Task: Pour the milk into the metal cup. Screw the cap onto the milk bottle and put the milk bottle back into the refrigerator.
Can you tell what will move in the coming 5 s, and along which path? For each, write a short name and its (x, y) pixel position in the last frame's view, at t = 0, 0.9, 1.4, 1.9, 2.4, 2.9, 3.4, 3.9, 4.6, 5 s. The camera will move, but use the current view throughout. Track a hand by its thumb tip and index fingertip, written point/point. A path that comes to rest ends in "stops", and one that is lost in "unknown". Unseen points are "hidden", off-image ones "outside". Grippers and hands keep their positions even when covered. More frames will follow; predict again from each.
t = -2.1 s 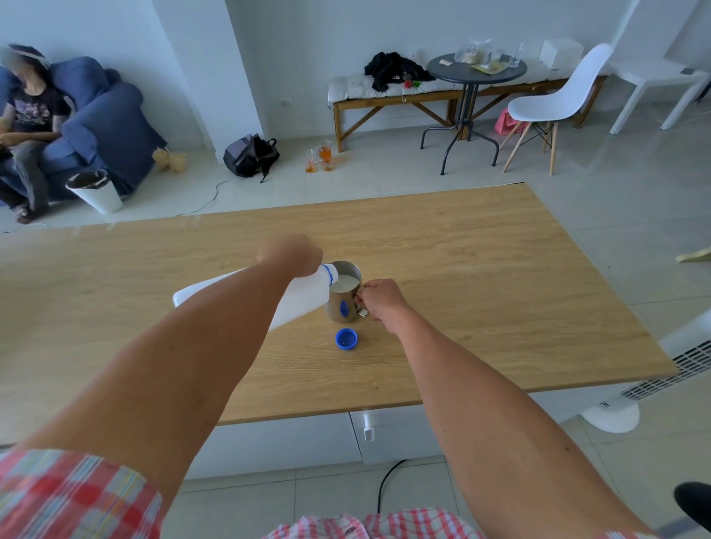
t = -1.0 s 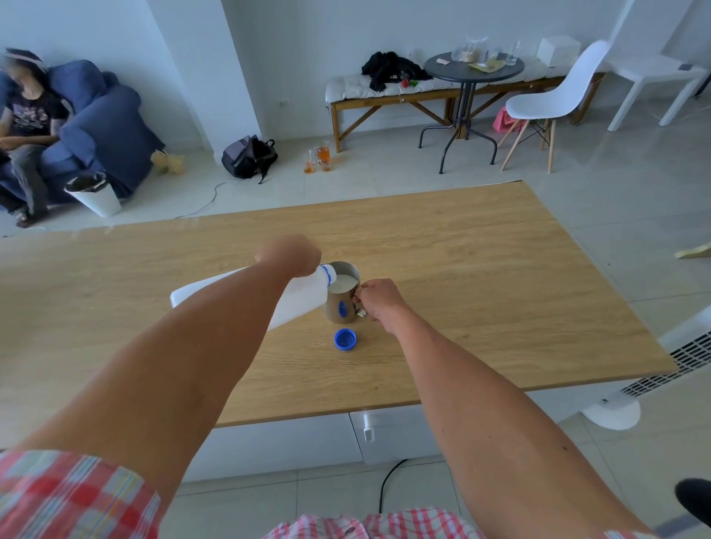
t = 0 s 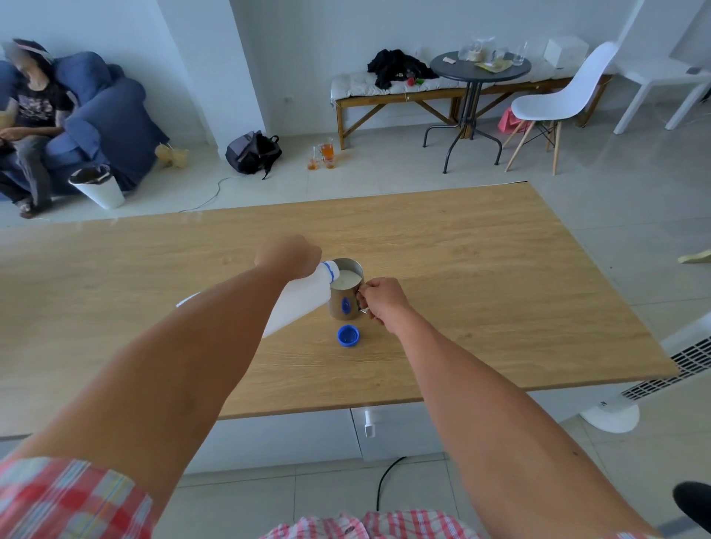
white plastic milk bottle: (274, 304) (267, 300) (266, 302) (267, 303) (267, 305) (270, 302) (268, 303) (269, 303) (255, 298) (254, 293)
blue bottle cap: (349, 335) (342, 337) (266, 235) (249, 247) (247, 259) (247, 249) (248, 247) (247, 246) (240, 235) (233, 220)
left hand: (306, 251)/(299, 265) (236, 264)/(229, 286) (233, 279)/(236, 302) (233, 280)/(230, 300) (235, 283)/(239, 307) (234, 284)/(236, 303) (232, 282)/(235, 303) (228, 284)/(243, 302) (219, 271)/(217, 293) (200, 260)/(194, 292)
right hand: (369, 290)/(361, 300) (334, 337)/(344, 329) (259, 244)/(279, 235) (248, 259)/(241, 234) (230, 227)/(266, 239) (246, 261)/(257, 247) (222, 250)/(265, 241) (238, 242)/(276, 255) (296, 253)/(292, 275) (299, 290)/(280, 310)

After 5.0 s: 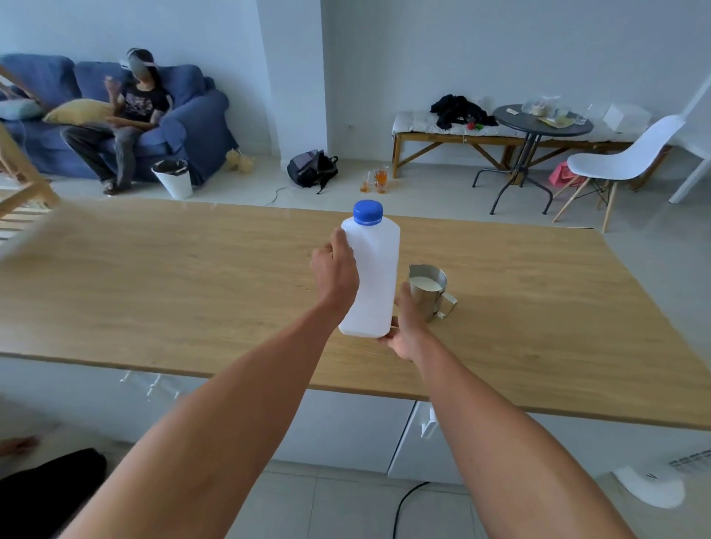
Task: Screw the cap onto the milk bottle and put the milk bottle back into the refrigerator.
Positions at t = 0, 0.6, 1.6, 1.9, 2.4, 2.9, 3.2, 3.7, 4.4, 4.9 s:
white plastic milk bottle: (370, 276) (348, 279) hidden hidden hidden hidden hidden hidden hidden hidden
blue bottle cap: (368, 211) (333, 209) hidden hidden hidden hidden hidden hidden hidden hidden
left hand: (341, 238)/(336, 262) (321, 232)/(328, 270) unknown
right hand: (402, 281)/(378, 297) (375, 275)/(351, 295) outside unknown

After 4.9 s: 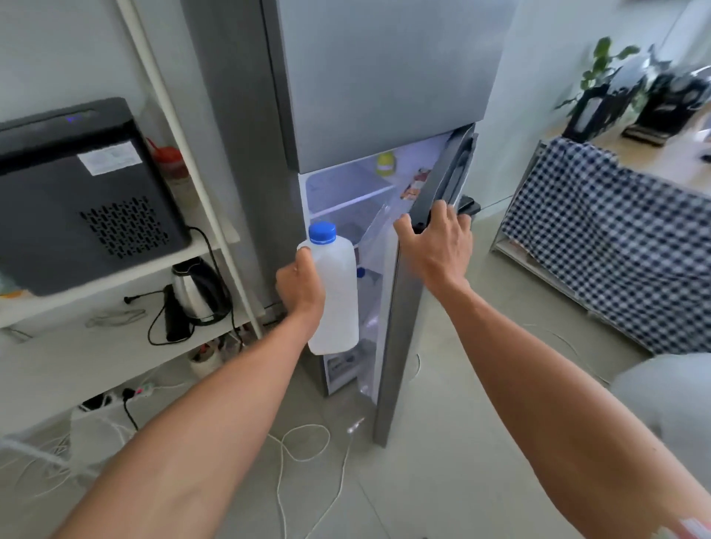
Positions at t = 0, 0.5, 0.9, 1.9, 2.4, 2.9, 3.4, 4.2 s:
white plastic milk bottle: (332, 293) (413, 298) (444, 297) (482, 312) (445, 307) hidden hidden hidden
blue bottle cap: (322, 232) (388, 255) (416, 270) (492, 278) (458, 274) hidden hidden hidden
gray lower refrigerator door: (413, 283) (490, 275) (517, 247) (531, 248) (491, 275) (425, 265) (468, 230) (460, 224)
left hand: (304, 251)/(315, 274) (368, 273)/(388, 277) (406, 289)/(417, 288) (460, 302)/(466, 308) (420, 250)/(431, 254) (364, 228)/(376, 246) (338, 202)/(326, 199) (357, 201)/(327, 181)
right hand: (406, 216)/(427, 228) (542, 227)/(551, 252) (588, 227)/(578, 229) (596, 229)/(587, 233) (528, 227)/(529, 240) (457, 206)/(457, 192) (409, 204)/(407, 185) (386, 194)/(375, 165)

